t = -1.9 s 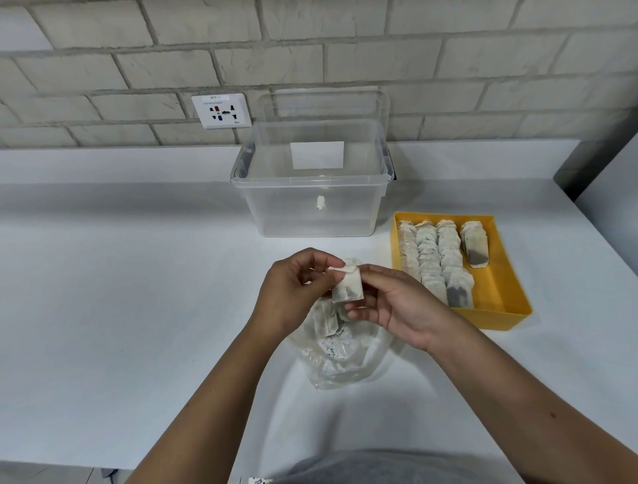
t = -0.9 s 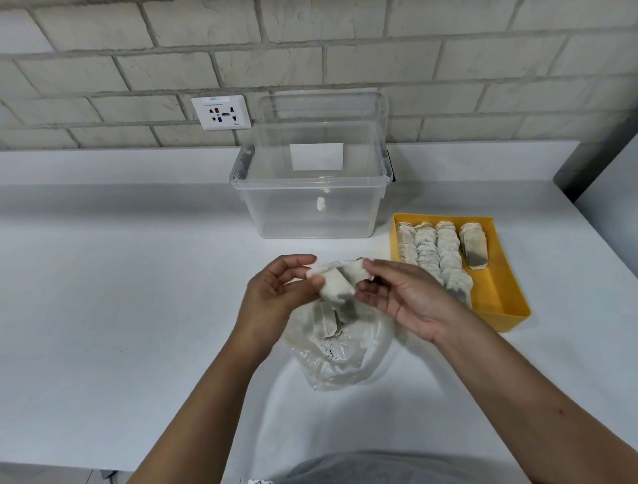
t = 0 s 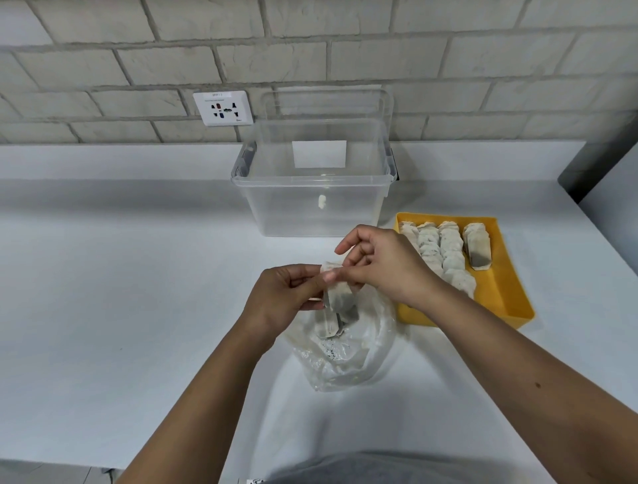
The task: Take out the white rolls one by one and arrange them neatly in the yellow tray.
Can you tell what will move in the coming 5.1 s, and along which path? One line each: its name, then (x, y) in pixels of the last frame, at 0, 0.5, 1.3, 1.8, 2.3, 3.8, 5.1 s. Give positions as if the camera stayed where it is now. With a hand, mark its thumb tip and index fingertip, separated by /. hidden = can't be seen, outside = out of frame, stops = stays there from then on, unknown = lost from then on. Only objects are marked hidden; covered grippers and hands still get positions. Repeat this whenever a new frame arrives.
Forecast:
white tea bag roll: (339, 291) (304, 281) hidden hidden hidden hidden hidden
white tea bag roll: (330, 322) (329, 323) (327, 284) (310, 288) (307, 285) hidden hidden
white tea bag roll: hidden hidden (331, 319) (329, 317) (329, 304) (310, 293) (428, 269)
white tea bag roll: hidden hidden (349, 311) (349, 311) (349, 311) (342, 305) (495, 262)
left hand: (331, 274)/(334, 275) (292, 272)/(297, 274) (309, 267)/(322, 272) (305, 279)/(304, 286) (300, 275)/(302, 282) (300, 282)/(305, 280) (416, 253)/(419, 256)
right hand: (330, 276)/(340, 255) (327, 338)/(319, 319) (332, 265)/(333, 267) (335, 337)/(333, 320) (336, 297)/(336, 296) (345, 305)/(349, 308) (492, 257)/(501, 258)

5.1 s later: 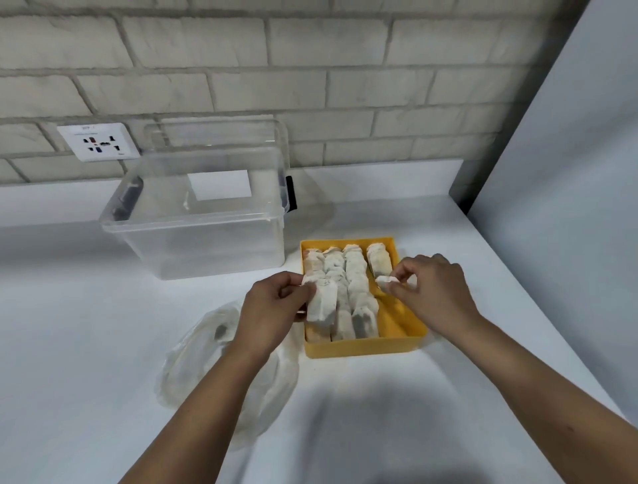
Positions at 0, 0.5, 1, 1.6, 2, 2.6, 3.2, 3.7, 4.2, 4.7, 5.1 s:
white tea bag roll: hidden hidden hidden hidden hidden hidden (348, 296) (346, 297) (348, 293) (393, 311) (392, 298)
white tea bag roll: hidden hidden hidden (344, 294) (345, 298) (351, 301) (388, 312) (388, 291) (389, 290) (390, 289) hidden
white tea bag roll: (322, 301) (345, 296) (344, 294) (394, 309) (387, 283) (387, 282) (388, 281) hidden hidden hidden hidden
left hand: (309, 286)/(313, 288) (337, 282)/(337, 284) (334, 280)/(334, 283) (338, 281)/(337, 286) (340, 283)/(339, 289) (350, 292)/(340, 290) (344, 287)/(335, 288) (344, 287)/(336, 290) (351, 287)/(337, 293) (340, 282)/(335, 291) (337, 286)/(336, 294)
right hand: (384, 280)/(392, 279) (383, 270)/(389, 271) (359, 264)/(368, 265) (389, 299)/(397, 298) (386, 264)/(391, 262) (356, 287)/(362, 283) (389, 315)/(397, 308) (389, 270)/(394, 269) (351, 293)/(358, 277) (391, 313)/(400, 309) (387, 280)/(392, 279)

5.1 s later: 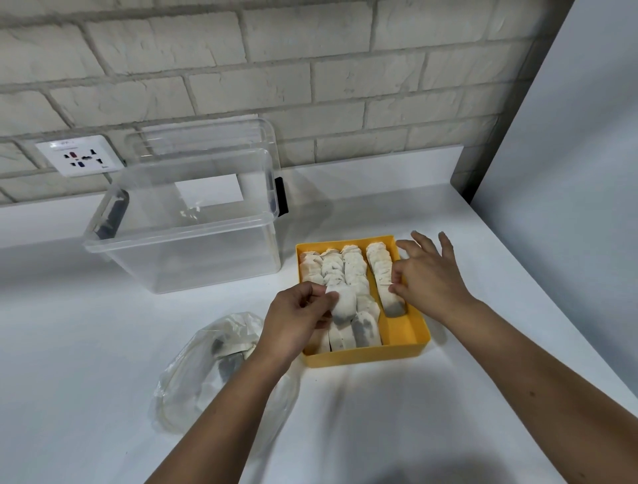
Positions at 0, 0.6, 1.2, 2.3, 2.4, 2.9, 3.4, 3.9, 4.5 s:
translucent plastic bag: (225, 381) (225, 381) (225, 381) (221, 402) (220, 404) (210, 423) stops
white tea bag roll: (342, 302) (366, 293) (394, 305) (387, 313) stops
white tea bag roll: hidden hidden hidden hidden hidden (237, 354) (216, 351) (201, 358) hidden
white tea bag roll: hidden hidden hidden hidden hidden (230, 397) (230, 397) (233, 381) (215, 365)
left hand: (333, 294)/(333, 302) (339, 289)/(342, 286) (321, 310)/(295, 280) (196, 332)/(194, 337) (194, 334)/(193, 337) (206, 360)/(207, 323) (207, 361)/(206, 355) (192, 351)/(199, 354) (187, 347)/(203, 343)
right hand: (386, 282)/(393, 280) (368, 286)/(376, 285) (393, 290)/(397, 280) (225, 375)/(225, 335) (229, 381)/(225, 349) (236, 354)/(234, 346) (226, 360)/(230, 340) (227, 377)/(240, 368) (219, 360)/(217, 353)

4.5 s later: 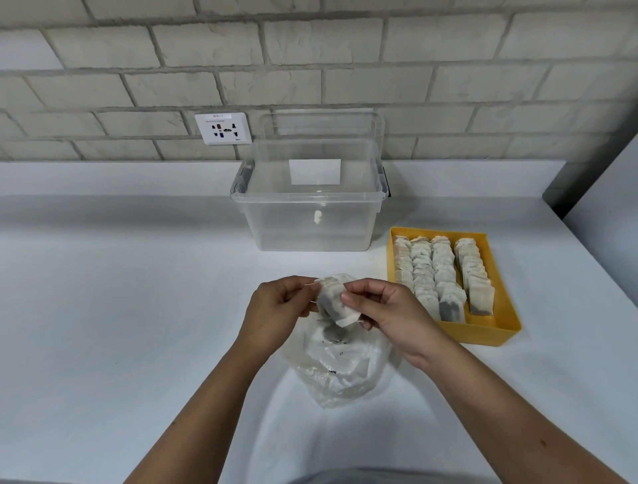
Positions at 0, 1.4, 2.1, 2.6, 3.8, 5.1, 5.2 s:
white tea bag roll: (337, 302) (341, 310) (314, 298) (311, 297) hidden hidden hidden
white tea bag roll: (337, 333) (337, 333) (335, 330) (336, 328) (326, 311) (325, 295) (331, 299)
left hand: (311, 286)/(322, 286) (327, 292)/(336, 295) (305, 288)/(312, 291) (302, 289)/(309, 290) (315, 293)/(322, 294) (316, 284)/(319, 290) (323, 286)/(326, 293)
right hand: (341, 299)/(340, 293) (344, 306)/(343, 282) (351, 318)/(349, 321) (346, 327)/(351, 323) (329, 301)/(338, 296) (352, 296)/(347, 282) (356, 306)/(346, 294)

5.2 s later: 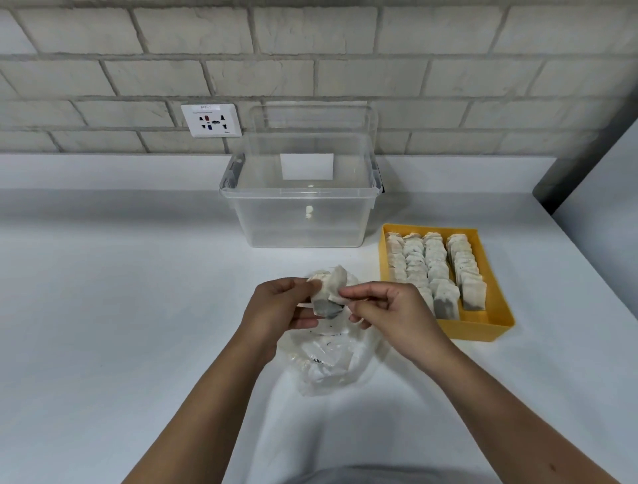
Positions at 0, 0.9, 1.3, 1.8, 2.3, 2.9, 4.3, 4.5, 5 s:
white tea bag roll: hidden hidden hidden hidden hidden hidden (436, 291) (436, 290) (451, 294)
white tea bag roll: hidden hidden hidden hidden hidden (442, 294) (486, 310) (483, 308) hidden
white tea bag roll: (325, 297) (422, 291) (430, 296) (442, 289) (459, 291) (486, 311) hidden hidden hidden
white tea bag roll: (338, 283) (482, 302) (478, 300) hidden hidden hidden hidden hidden hidden
left hand: (316, 284)/(319, 291) (419, 274)/(415, 282) (431, 279)/(427, 290) (437, 275)/(430, 281) (449, 272)/(445, 280) (438, 277)/(431, 286) (431, 276)/(432, 280) (432, 279)/(432, 282) (448, 283)/(446, 288)
right hand: (351, 305)/(340, 292) (486, 292)/(492, 292) (480, 285)/(485, 284) (456, 278)/(462, 271) (469, 278)/(478, 276) (485, 303)/(489, 303) (484, 299)/(487, 297) (480, 290)/(486, 290) (450, 283)/(451, 276)

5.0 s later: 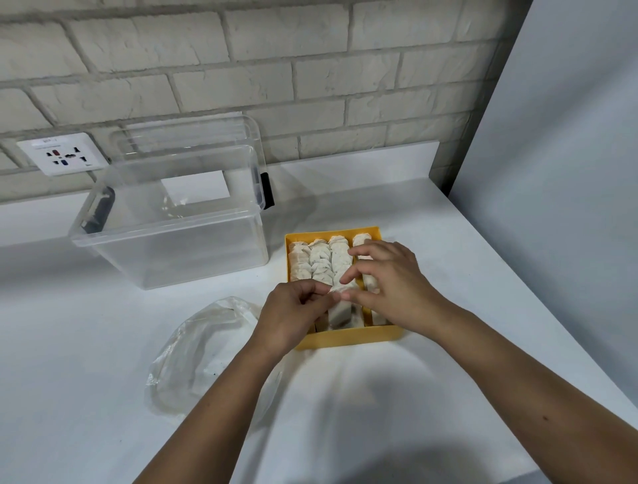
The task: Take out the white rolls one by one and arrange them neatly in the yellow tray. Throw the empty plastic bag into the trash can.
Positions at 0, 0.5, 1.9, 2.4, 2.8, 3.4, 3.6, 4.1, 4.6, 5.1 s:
yellow tray: (343, 288) (343, 288) (333, 236) (324, 216) stops
translucent plastic bag: (212, 361) (212, 361) (212, 361) (212, 361) (212, 361) (212, 361) (212, 361) (228, 367) (225, 340) (223, 354)
white tea bag roll: (341, 304) (381, 308) (356, 221) stops
left hand: (338, 292)/(337, 298) (292, 292)/(281, 272) (284, 245)/(287, 239) (279, 225)/(283, 221) (282, 226)/(287, 228) (227, 314)/(230, 300) (204, 361)/(192, 329) (159, 379)/(164, 330) (132, 377)/(151, 347) (203, 365)/(187, 336)
right hand: (337, 293)/(341, 284) (383, 294)/(389, 297) (383, 232)/(376, 231) (373, 211)/(368, 213) (371, 208)/(371, 203) (265, 306)/(264, 295) (242, 335)/(251, 307) (219, 322)/(233, 303) (264, 307)/(266, 294) (245, 316)/(255, 309)

